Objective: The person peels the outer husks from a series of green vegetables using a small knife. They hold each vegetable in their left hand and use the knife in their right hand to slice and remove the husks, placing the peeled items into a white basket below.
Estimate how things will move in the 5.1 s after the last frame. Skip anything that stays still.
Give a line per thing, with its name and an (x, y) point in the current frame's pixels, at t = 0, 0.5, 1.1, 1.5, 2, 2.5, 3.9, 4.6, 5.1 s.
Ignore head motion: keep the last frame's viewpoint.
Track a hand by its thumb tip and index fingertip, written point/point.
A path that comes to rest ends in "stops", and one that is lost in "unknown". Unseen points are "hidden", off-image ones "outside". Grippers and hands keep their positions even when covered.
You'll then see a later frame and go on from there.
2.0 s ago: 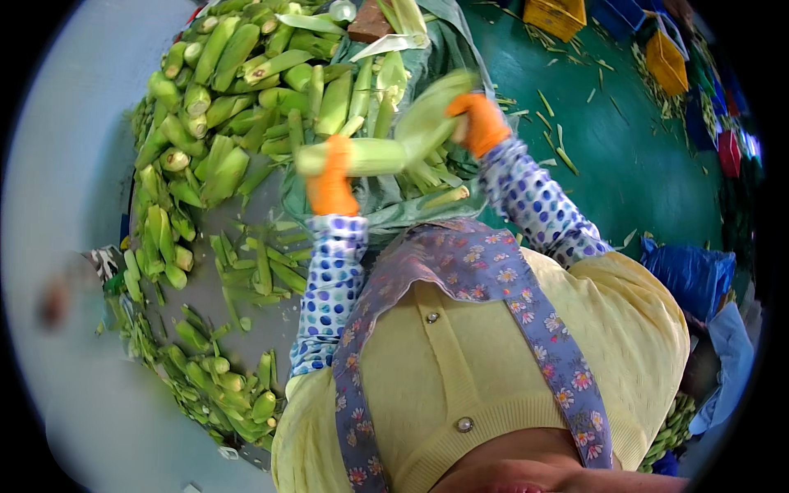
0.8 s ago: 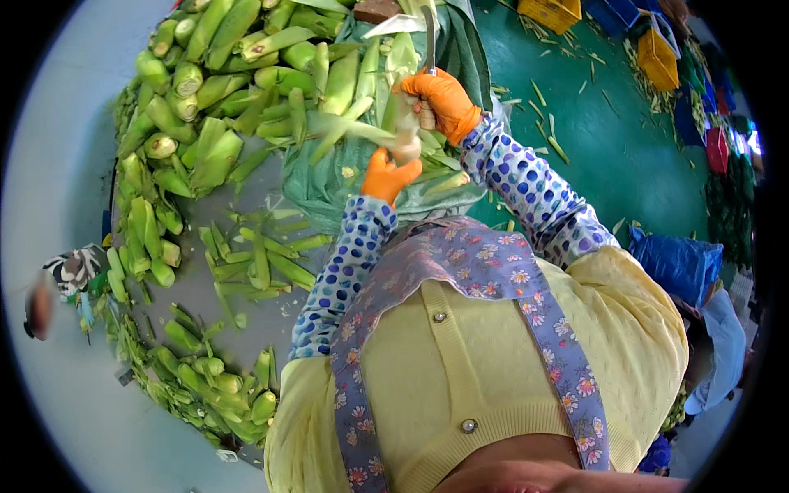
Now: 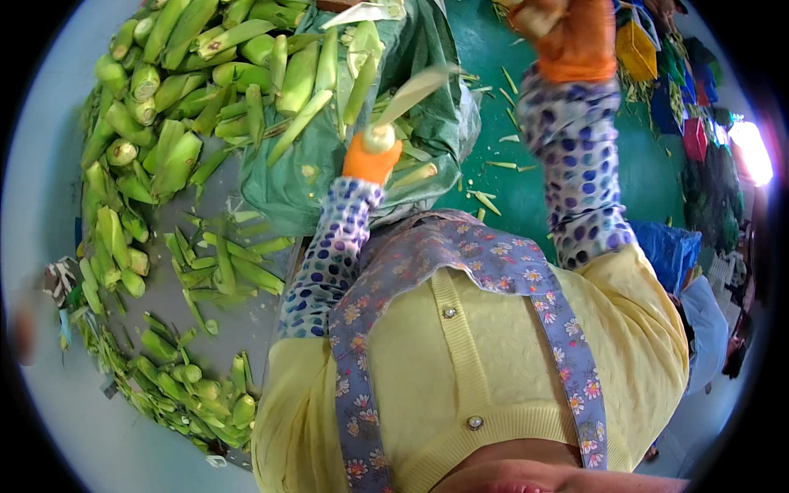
small curved knife: (540, 15) (361, 82) (379, 128) (385, 115) (363, 123) (388, 129) (373, 170) (390, 156) (492, 138)
pale green ear of corn: (380, 137) (374, 177) (366, 177) (352, 149) (323, 150) (262, 169) (387, 184) (408, 177) (419, 171)
left hand: (402, 145)/(384, 133) (330, 126)/(379, 134) (343, 135)/(366, 138) (344, 174)/(341, 125) (358, 163)/(311, 120) (225, 164)/(235, 140) (411, 194)/(388, 151) (429, 167)/(415, 149) (441, 169)/(433, 148)
right hand: outside (377, 118)/(357, 90) (372, 146)/(369, 156) (373, 131)/(369, 139) (371, 162)/(365, 173) (416, 168)/(412, 178) (406, 152)/(399, 139) (424, 148)/(418, 132) (495, 142)/(497, 140)

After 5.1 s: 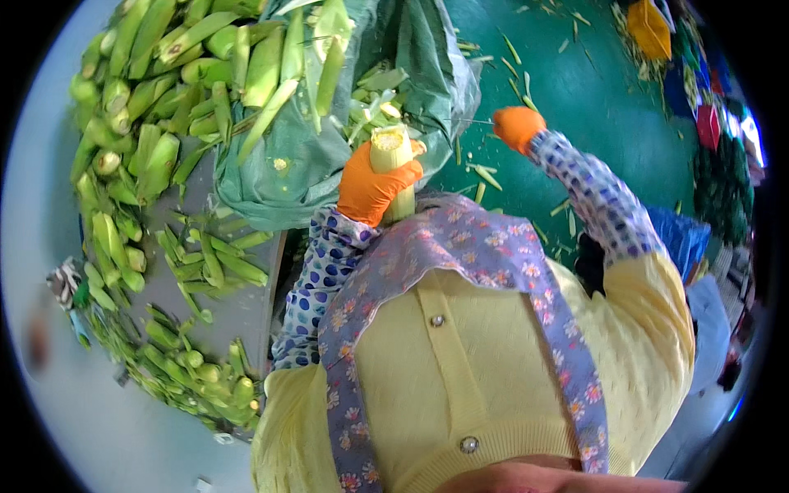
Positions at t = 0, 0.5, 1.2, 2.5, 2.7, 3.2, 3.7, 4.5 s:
small curved knife: (483, 122) (417, 103) (422, 131) (350, 173) (356, 172) (348, 186) (434, 98) (317, 204)
pale green ear of corn: (393, 170) (375, 172) (370, 181) (362, 174) (365, 176) (360, 178) (348, 181) (324, 180)
left hand: (416, 168)/(408, 144) (382, 162)/(364, 113) (392, 166)/(383, 148) (399, 178)/(388, 151) (392, 192)/(379, 150) (400, 196)/(393, 165) (384, 195)/(361, 173) (355, 182)/(323, 165)
right hand: (487, 126)/(489, 123) (448, 121)/(434, 98) (454, 135)/(442, 112) (392, 174)/(382, 147) (394, 176)/(384, 148) (398, 183)/(379, 152) (457, 125)/(454, 104) (365, 193)/(342, 159)

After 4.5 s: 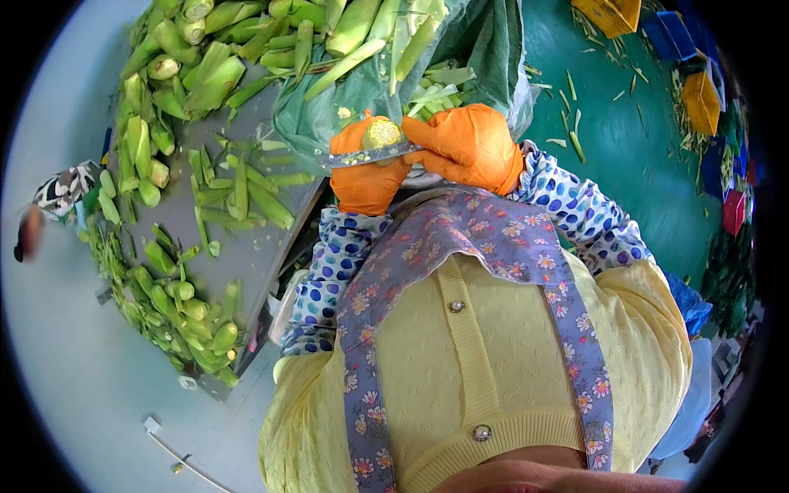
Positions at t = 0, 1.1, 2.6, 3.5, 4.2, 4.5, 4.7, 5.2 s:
small curved knife: (374, 154) (247, 163) (217, 122) (549, 50) (487, 70) (425, 112) (421, 127) (359, 131)
pale green ear of corn: (382, 139) (280, 238) hidden hidden hidden hidden hidden hidden
green ear of corn: (216, 84) hidden (195, 157) (523, 40) (437, 81) (428, 87) (423, 94) (377, 118)
left hand: (409, 150)/(386, 126) (302, 225)/(267, 218) (224, 235)/(214, 225) (479, 126)/(501, 91) (416, 56)/(433, 60) (395, 58)/(425, 58) (394, 68)/(422, 68) (368, 87)/(395, 85)
right hand: (421, 158)/(410, 121) (251, 177)/(252, 143) (240, 153)/(218, 119) (536, 34)/(531, 46) (488, 83)/(484, 64) (458, 139)/(458, 89) (453, 150)/(449, 94) (423, 149)/(407, 99)

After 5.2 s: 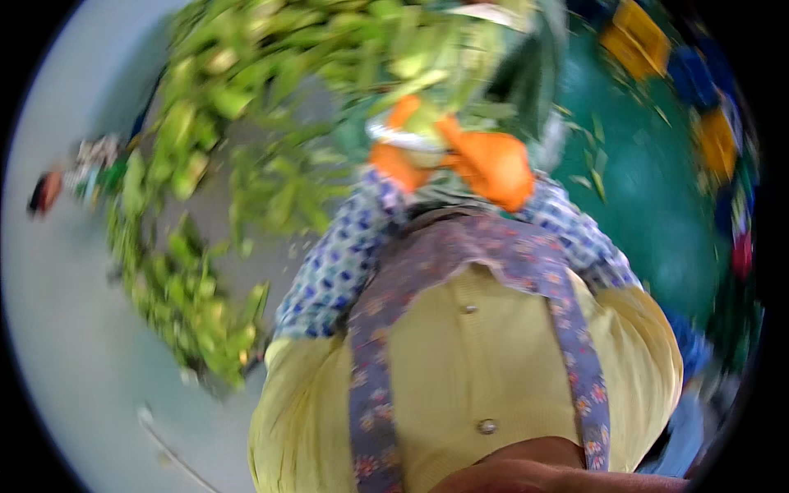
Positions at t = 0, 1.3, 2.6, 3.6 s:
small curved knife: (404, 139) (438, 109) (482, 105) (463, 97)
green ear of corn: (422, 129) (430, 153) (416, 153) (432, 148)
left hand: (415, 105)/(437, 106) (455, 182)/(444, 142) (435, 161)/(424, 131) (458, 175)/(434, 132)
right hand: (455, 162)/(447, 118) (447, 160)/(437, 134) (468, 129)/(467, 117) (455, 133)/(456, 131)

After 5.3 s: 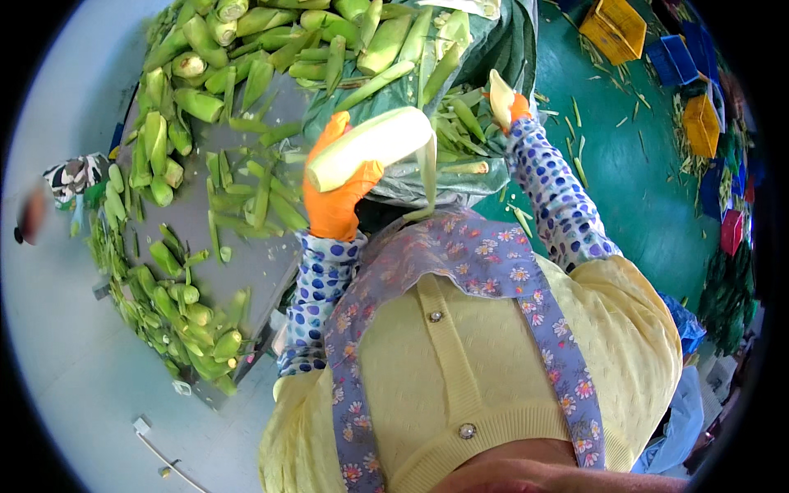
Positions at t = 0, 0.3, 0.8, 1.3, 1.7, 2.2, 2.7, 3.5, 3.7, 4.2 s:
small curved knife: hidden (427, 87) (373, 178) (342, 139) (381, 105) (425, 159) (450, 163) (396, 72) (379, 51) (325, 29)
green ear of corn: (370, 148) (360, 139) (335, 226) (353, 230) (375, 193) (417, 177) (436, 173) (336, 318) (334, 323) hidden
left hand: (377, 165)/(344, 123) (352, 153)/(336, 127) (299, 231)/(311, 218) (349, 273)/(351, 221) (393, 195)/(386, 176) (441, 177)/(425, 160) (460, 189)/(440, 162) (355, 315)/(339, 315) (355, 317)/(344, 319) (326, 254)/(322, 259)
right hand: (491, 82)/(487, 83) (429, 110)/(418, 117) (418, 214)/(404, 214) (383, 185)/(376, 172) (416, 115)/(405, 84) (451, 171)/(449, 160) (460, 154)/(462, 147) (416, 96)/(421, 85) (383, 61)/(394, 58) (344, 47)/(358, 26)

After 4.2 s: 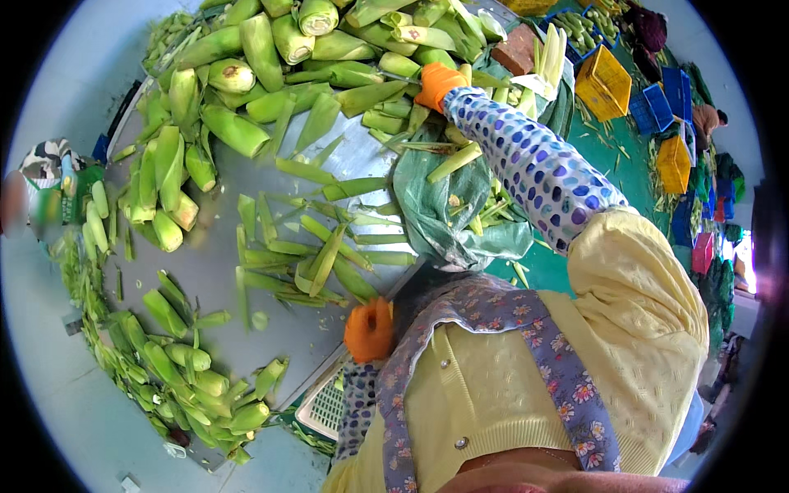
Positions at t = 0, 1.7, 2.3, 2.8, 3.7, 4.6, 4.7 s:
small curved knife: (401, 78) hidden (514, 226) (525, 174) (494, 192) (510, 203) (502, 203)
plump green ear of corn: (402, 65) (425, 235) (417, 201) (425, 202) (455, 236) (458, 270) (451, 264)
left hand: (386, 306)/(380, 311) (474, 235)/(509, 224) (478, 213)/(486, 183) (502, 239)/(492, 188) (507, 270)/(493, 229) (502, 251)/(500, 240) (491, 244)/(488, 237)
right hand: (418, 101)/(431, 83) (555, 136)/(548, 123) (539, 241)/(513, 209) (538, 205)/(519, 201) (502, 237)/(493, 223) (530, 263)/(509, 244) (520, 257)/(503, 239)

